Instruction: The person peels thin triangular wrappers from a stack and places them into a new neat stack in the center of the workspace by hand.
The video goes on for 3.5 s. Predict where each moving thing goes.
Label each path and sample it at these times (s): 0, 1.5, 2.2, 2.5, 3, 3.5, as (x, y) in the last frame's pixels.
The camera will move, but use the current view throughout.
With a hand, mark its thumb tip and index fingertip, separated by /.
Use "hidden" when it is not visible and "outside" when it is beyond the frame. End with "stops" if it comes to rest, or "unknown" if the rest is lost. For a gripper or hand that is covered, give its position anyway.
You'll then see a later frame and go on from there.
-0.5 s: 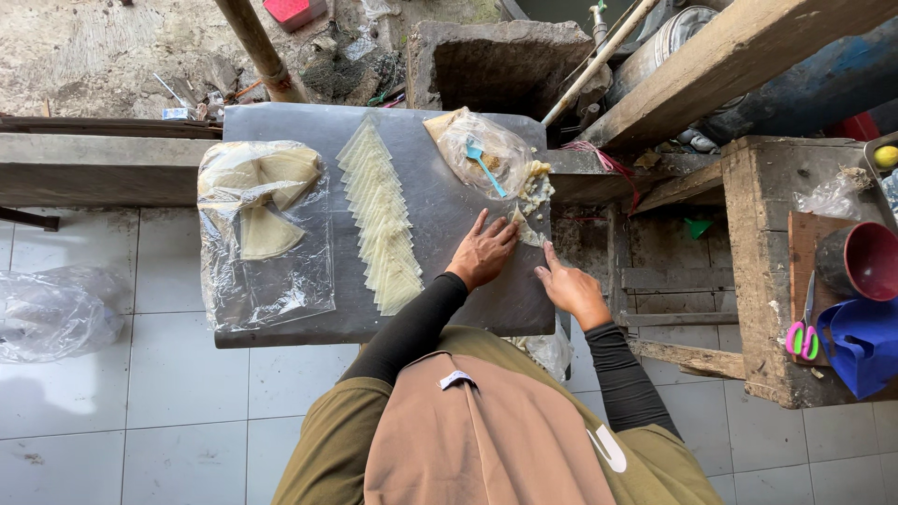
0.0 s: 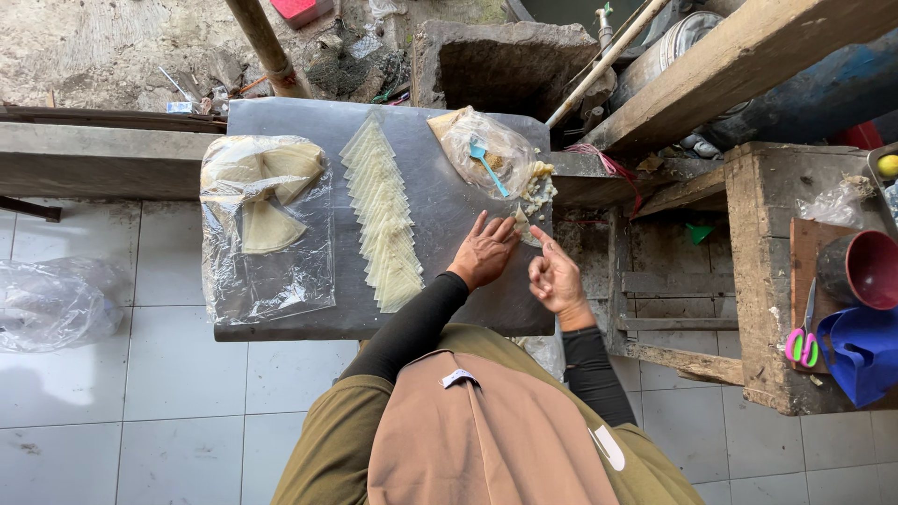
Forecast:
left hand: (505, 248)/(519, 230) (525, 238)/(526, 232) (390, 257)/(375, 244) (393, 250)/(377, 238) (399, 253)/(384, 241) (386, 240)/(373, 233)
right hand: (552, 245)/(534, 230) (545, 267)/(539, 263) (459, 268)/(456, 263) stops

